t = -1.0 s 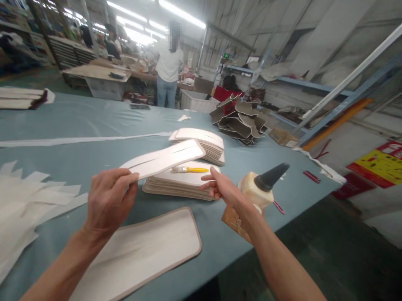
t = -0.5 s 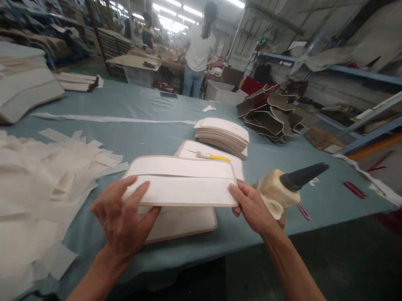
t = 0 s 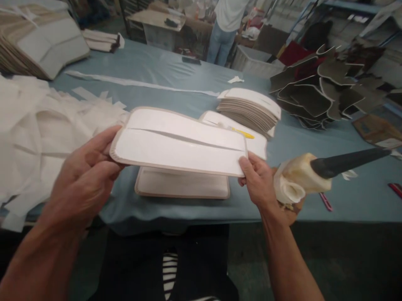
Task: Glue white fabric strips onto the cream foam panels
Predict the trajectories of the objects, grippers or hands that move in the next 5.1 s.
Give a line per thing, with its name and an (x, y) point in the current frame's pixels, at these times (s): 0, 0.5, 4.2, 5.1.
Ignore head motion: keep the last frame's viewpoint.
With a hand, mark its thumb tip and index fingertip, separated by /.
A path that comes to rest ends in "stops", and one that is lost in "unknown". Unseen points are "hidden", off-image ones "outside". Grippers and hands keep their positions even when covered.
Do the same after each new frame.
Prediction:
cream foam panel: (182, 143) (182, 174) (181, 178) (181, 178)
white fabric strip: hidden hidden (90, 115) (210, 222)
left hand: (127, 163)/(138, 126) (136, 178)/(134, 169) (99, 185)/(110, 179) (166, 203)/(183, 190)
right hand: (239, 156)/(234, 155) (224, 179)/(226, 172) (91, 91)/(108, 99) (205, 204)/(204, 212)

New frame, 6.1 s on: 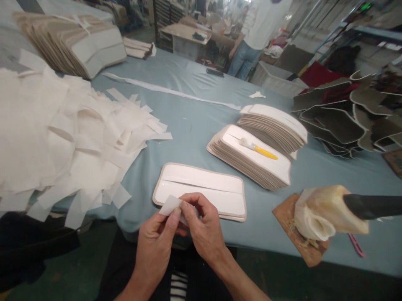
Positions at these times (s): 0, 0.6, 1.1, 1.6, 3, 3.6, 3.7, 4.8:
white fabric strip: (176, 211) (176, 199) (183, 189) (184, 189) (188, 190) (189, 190) (189, 190) (197, 183)
left hand: (181, 210)/(183, 220) (161, 196)/(165, 206) (155, 196)/(156, 188) (154, 194)/(155, 188) (151, 190)/(154, 182) (155, 183)/(159, 179) (157, 182)/(161, 178) (166, 179)/(165, 179)
right hand: (181, 204)/(179, 206) (167, 183)/(174, 194) (171, 178)/(179, 186) (172, 177)/(179, 184) (172, 180)/(179, 186) (172, 180)/(179, 186) (172, 180)/(179, 186) (219, 184)/(228, 192)

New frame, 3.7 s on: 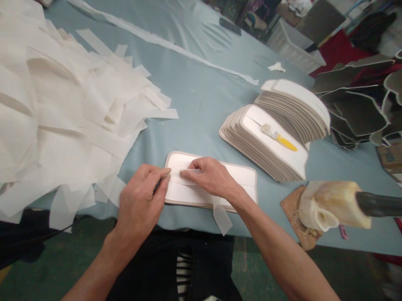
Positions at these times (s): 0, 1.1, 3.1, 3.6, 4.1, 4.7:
white fabric strip: (205, 187) (214, 179) (219, 179) (214, 179) (220, 179) (219, 179)
left hand: (166, 177)/(170, 171) (175, 173)/(172, 171) unknown
right hand: (182, 173)/(191, 181) (241, 181)/(250, 190) (262, 179)/(265, 188) (259, 179)/(260, 186) (257, 180)/(258, 185) (255, 182)/(258, 180)

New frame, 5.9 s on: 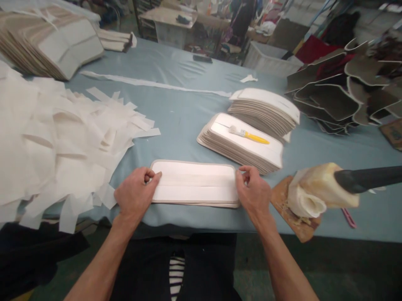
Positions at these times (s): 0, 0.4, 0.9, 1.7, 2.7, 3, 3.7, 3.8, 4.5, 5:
yellow-handled glue brush: (249, 135) (249, 135) (249, 135) (249, 135) (249, 135) (249, 135) (248, 135) (248, 133) (259, 121) (245, 113)
left hand: (155, 174)/(151, 179) (157, 172)/(152, 178) (161, 174)/(155, 172) (190, 199)/(192, 174) unknown
right hand: (238, 172)/(238, 170) (191, 197)/(198, 176) (194, 208)/(211, 179) (177, 204)/(192, 175) (241, 178)/(245, 167) (265, 137)/(268, 128) (258, 139)/(259, 138) (258, 139)/(259, 139) (270, 108)/(263, 119) (250, 107)/(243, 113)

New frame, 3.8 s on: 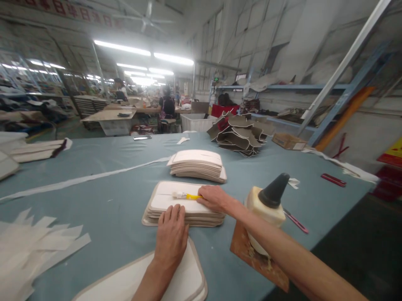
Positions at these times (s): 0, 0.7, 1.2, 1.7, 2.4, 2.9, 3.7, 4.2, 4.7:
cream foam panel: (185, 196) (185, 196) (185, 196) (185, 196) (185, 196) (185, 196) (165, 186) (169, 194) (174, 203)
yellow-handled glue brush: (190, 196) (187, 189) (175, 186) (211, 187) (232, 188) (185, 186) (231, 176) (207, 192) (233, 208)
left hand: (183, 223)/(183, 208) (183, 222)/(184, 208) (184, 225)/(184, 209) (186, 222)/(185, 207) (188, 222)/(186, 207) (184, 220)/(185, 211) (157, 198)/(154, 200) unknown
right hand: (199, 199)/(200, 198) (188, 179)/(190, 185) (175, 181)/(174, 186) (214, 182)/(211, 185) (234, 183)/(232, 188) (191, 179)/(188, 181) (240, 174)/(234, 176) (211, 184)/(208, 192) (235, 211)/(220, 215)

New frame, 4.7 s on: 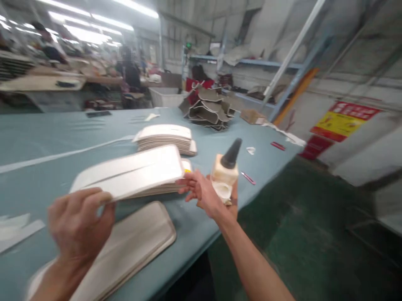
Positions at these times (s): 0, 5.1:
cream foam panel: (129, 175) (121, 246)
right hand: (186, 171)/(176, 178) (158, 253)/(159, 223)

